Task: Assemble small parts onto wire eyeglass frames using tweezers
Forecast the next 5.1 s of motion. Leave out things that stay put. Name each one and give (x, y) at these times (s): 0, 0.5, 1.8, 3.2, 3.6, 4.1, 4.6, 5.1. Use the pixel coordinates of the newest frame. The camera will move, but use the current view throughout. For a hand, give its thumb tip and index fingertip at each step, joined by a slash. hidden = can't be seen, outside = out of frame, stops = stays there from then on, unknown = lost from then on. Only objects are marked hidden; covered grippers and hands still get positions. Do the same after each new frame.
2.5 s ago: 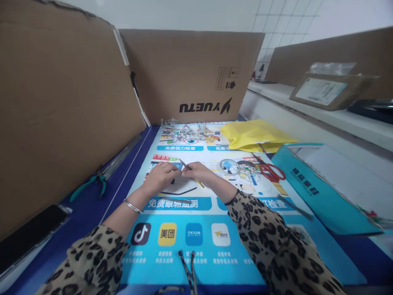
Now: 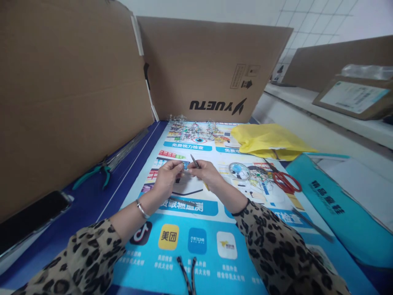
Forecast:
small dark plier-like tweezers: (195, 161) (195, 162) (201, 169) (193, 172) (193, 173) (193, 173) (196, 176) (197, 171)
left hand: (185, 165)/(183, 165) (184, 164)/(182, 165) (175, 161)/(174, 163) (178, 161)/(176, 165) (179, 162)/(177, 166) (179, 161)/(177, 165) (183, 166)/(183, 168) (177, 161)/(175, 164)
right hand: (188, 171)/(189, 168) (188, 170)/(189, 167) (194, 169)/(195, 171) (197, 170)/(198, 169) (194, 170)/(199, 170) (197, 173)/(200, 172) (200, 177)/(202, 177) (198, 169)/(200, 169)

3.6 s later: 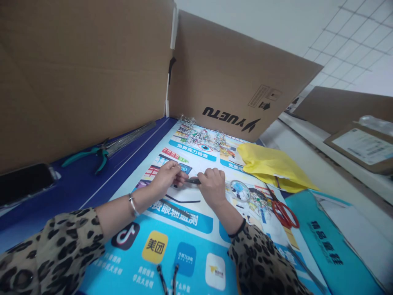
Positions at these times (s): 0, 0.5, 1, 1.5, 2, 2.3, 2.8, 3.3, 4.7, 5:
small dark plier-like tweezers: (193, 180) (193, 180) (195, 184) (198, 179) (190, 183) (189, 183) (188, 183) (189, 182) (197, 178) (203, 172)
left hand: (184, 166)/(180, 169) (184, 165)/(181, 168) (188, 172)/(187, 174) (183, 164)/(180, 167) (186, 172)/(184, 175) (187, 173)/(185, 176) (187, 174)/(184, 177) (187, 173)/(184, 176) (189, 174)/(189, 174) (182, 162)/(182, 163)
right hand: (196, 178)/(200, 179) (198, 181)/(200, 181) (200, 187)/(202, 187) (200, 177)/(202, 178) (197, 178)/(198, 176) (196, 178)/(197, 177) (194, 180)/(197, 179) (195, 179)/(197, 179) (202, 182)/(198, 177) (206, 175)/(203, 172)

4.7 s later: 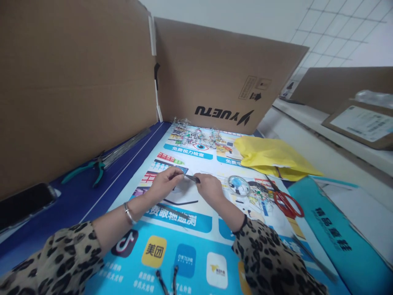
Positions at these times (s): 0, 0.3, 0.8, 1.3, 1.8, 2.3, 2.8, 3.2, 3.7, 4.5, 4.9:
small dark plier-like tweezers: (193, 179) (199, 172) (200, 171) (200, 171) (201, 170) stops
thin silver wire frame: (183, 182) (175, 174) (183, 174) (182, 175) (186, 171) (188, 173) (188, 174) (189, 174) (188, 177) stops
left hand: (182, 176)/(183, 175) (176, 165)/(176, 166) (182, 163)/(179, 166) (182, 163)/(181, 164) (182, 161)/(183, 162) (185, 161)/(185, 163) (188, 163)/(186, 165) (187, 163)/(186, 164) (192, 165)/(190, 165) (193, 173)/(191, 176) (194, 173)/(191, 175)
right hand: (199, 181)/(195, 178) (203, 175)/(199, 172) (202, 173)/(199, 171) (203, 174)/(199, 171) (203, 173)/(199, 170) (202, 171)/(198, 170) (207, 172)/(203, 169) (207, 172)/(204, 169) (208, 172)/(204, 167) (206, 173)/(202, 169) (206, 173)/(202, 171)

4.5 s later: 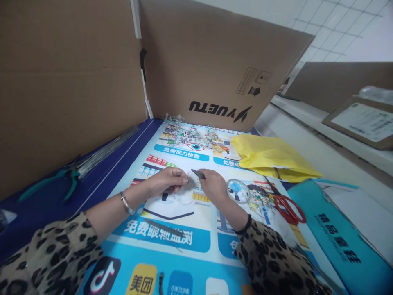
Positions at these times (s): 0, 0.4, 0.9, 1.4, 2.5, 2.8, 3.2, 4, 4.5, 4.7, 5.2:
left hand: (188, 181)/(185, 183) (188, 181)/(185, 183) (185, 172)/(182, 175) (186, 177)/(184, 179) stops

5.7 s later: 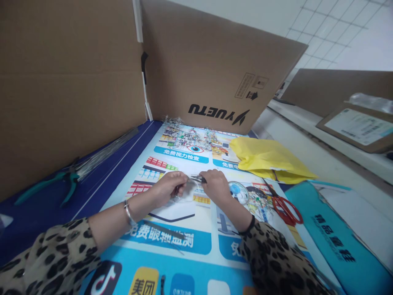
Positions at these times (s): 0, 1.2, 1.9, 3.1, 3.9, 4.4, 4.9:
small dark plier-like tweezers: (198, 179) (209, 173) (208, 173) (206, 175) stops
thin silver wire frame: (186, 188) (193, 184) (190, 175) (188, 180) stops
left hand: (189, 179)/(186, 182) (192, 180)/(192, 180) (189, 174)/(184, 179) (186, 171)/(183, 177) (189, 174)/(185, 179) stops
right hand: (205, 180)/(200, 177) (199, 174)/(198, 179) (198, 175)/(197, 178) (195, 179)/(196, 180) stops

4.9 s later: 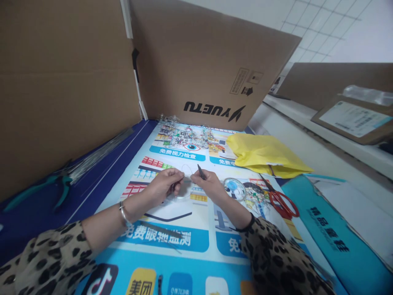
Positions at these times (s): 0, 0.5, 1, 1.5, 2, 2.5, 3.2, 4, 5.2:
small dark plier-like tweezers: (201, 173) (202, 172) (208, 166) (199, 177) (197, 177) (197, 178) (201, 172) (196, 173) (198, 177)
thin silver wire frame: (186, 177) (185, 176) (187, 175) (185, 179) (184, 177) (182, 179) (185, 181) (186, 190) (182, 187)
left hand: (186, 174)/(181, 180) (184, 172)/(180, 178) (185, 173)/(181, 180) (186, 177)/(181, 181) (184, 172)/(179, 179) (182, 171)/(179, 178) (186, 178)/(180, 179) (190, 183)/(183, 186) (185, 177)/(183, 181)
right hand: (191, 176)/(194, 180) (192, 176)/(194, 181) (199, 168)/(198, 173) (198, 181)/(202, 183) (196, 180)/(201, 184) (195, 180)/(199, 184) (196, 176)/(199, 181) (188, 183)/(189, 185) (196, 180)/(194, 179)

